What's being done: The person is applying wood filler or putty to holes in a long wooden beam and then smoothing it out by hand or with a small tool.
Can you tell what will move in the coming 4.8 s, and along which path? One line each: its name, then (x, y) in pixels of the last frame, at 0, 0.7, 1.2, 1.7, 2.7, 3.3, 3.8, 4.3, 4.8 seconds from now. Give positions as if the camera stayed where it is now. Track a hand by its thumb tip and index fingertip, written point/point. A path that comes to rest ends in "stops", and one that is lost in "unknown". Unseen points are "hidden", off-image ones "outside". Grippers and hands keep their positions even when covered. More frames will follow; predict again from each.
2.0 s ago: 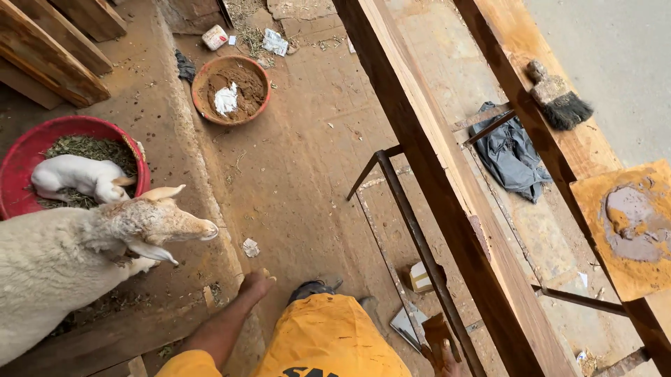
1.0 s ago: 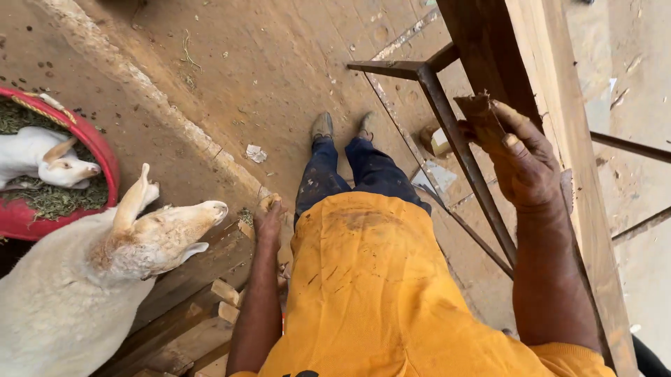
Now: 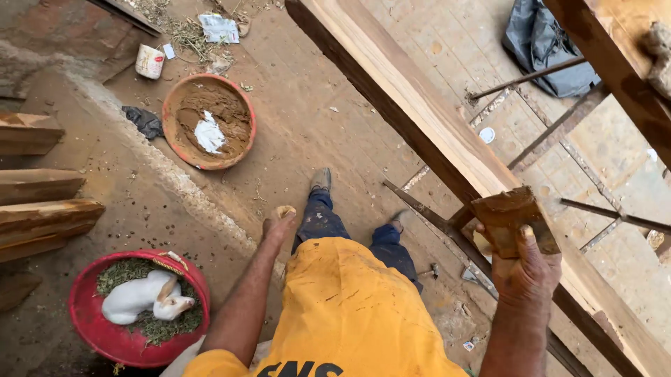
wide putty-stained scraper blade: (512, 221) (356, 6) (462, 81) (507, 336) outside outside outside outside outside
small tan putty-coated spreader: (284, 212) (220, 217) (206, 175) (223, 158) hidden hidden hidden hidden hidden
left hand: (294, 216)/(292, 213) (227, 212)/(228, 218) (215, 173)/(215, 180) (232, 161)/(231, 163) (280, 159)/(275, 155) (286, 180)/(284, 178) (281, 178)/(278, 176) (282, 170)/(279, 168) (259, 167)/(254, 163)
right hand: (528, 233)/(531, 208) (349, 9)/outside (463, 80)/(477, 68) (513, 342)/(523, 337) outside outside outside outside outside

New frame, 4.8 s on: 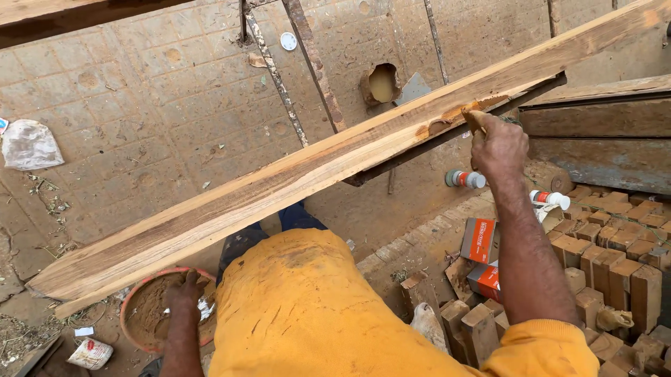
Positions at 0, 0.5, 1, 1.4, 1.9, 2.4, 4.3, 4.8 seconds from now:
wide putty-stained scraper blade: (475, 123) (442, 139) (386, 172) (431, 153) (405, 161) (429, 138) (543, 197) (522, 171)
right hand: (469, 133)/(465, 115) (447, 148)/(446, 136) (395, 183)/(387, 168) (434, 165)/(434, 150) (417, 166)/(406, 150) (432, 147)/(428, 129) (545, 210)/(538, 193) (524, 181)/(522, 165)

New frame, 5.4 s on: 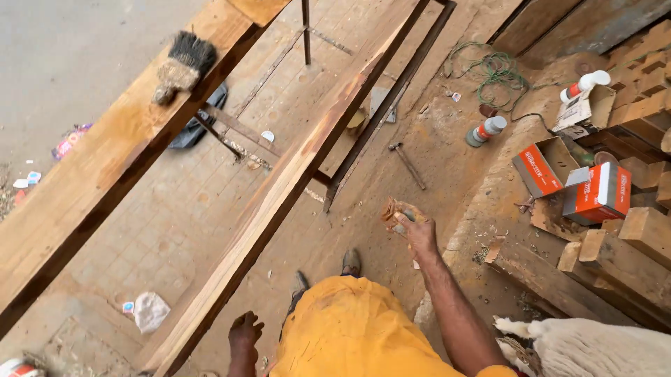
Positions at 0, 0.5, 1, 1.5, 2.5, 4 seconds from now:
wide putty-stained scraper blade: (399, 214) (333, 177) (315, 205) (315, 201) (274, 240) (283, 239)
left hand: (251, 313)/(251, 314) outside (242, 363)/(247, 363) outside outside (240, 369)/(244, 370)
right hand: (397, 214)/(398, 204) (334, 171)/(338, 168) (323, 212)/(311, 204) (321, 208)/(321, 198) (284, 239)/(264, 239) (283, 244)/(281, 233)

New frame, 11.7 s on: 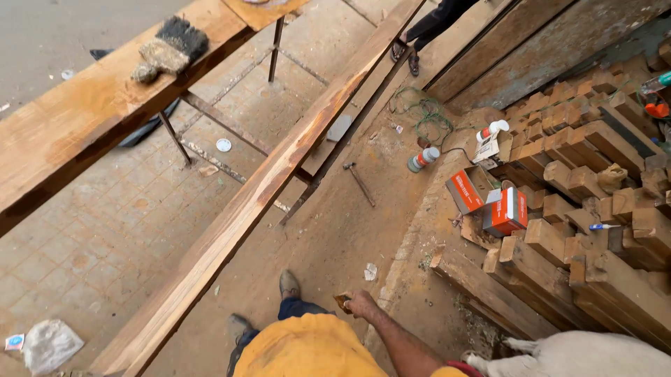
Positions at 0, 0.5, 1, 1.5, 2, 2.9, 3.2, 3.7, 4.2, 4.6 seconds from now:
wide putty-stained scraper blade: (344, 302) (350, 249) (309, 203) (223, 214) (202, 210) (204, 241) (221, 221) (207, 225) (202, 271) (200, 234)
right hand: (347, 308)/(350, 302) (350, 252)/(348, 247) (315, 204)/(307, 195) (232, 216)/(225, 211) (208, 205)/(207, 203) (222, 243)/(209, 242) (227, 223)/(221, 215) (217, 228)/(208, 220) (225, 285)/(201, 277) (207, 240)/(206, 230)

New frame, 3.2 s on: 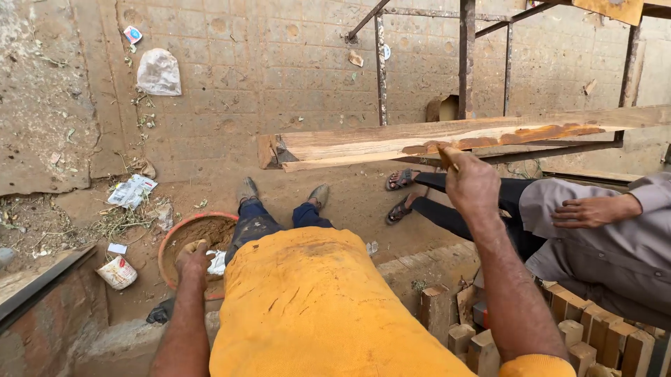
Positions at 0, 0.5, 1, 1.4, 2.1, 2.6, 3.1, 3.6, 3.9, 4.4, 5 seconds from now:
wide putty-stained scraper blade: (447, 157) (430, 145) (402, 179) (432, 151) (334, 187) (345, 177) (383, 185) (369, 175) (349, 196) (378, 187) (366, 178)
right hand: (451, 165)/(452, 154) (438, 158)/(435, 142) (403, 208)/(399, 183) (437, 164)/(437, 153) (350, 199)/(341, 187) (352, 187)/(352, 172) (390, 195)/(385, 184) (375, 184)/(377, 171) (361, 204)/(355, 200) (396, 201)/(386, 192) (370, 188)/(357, 183)

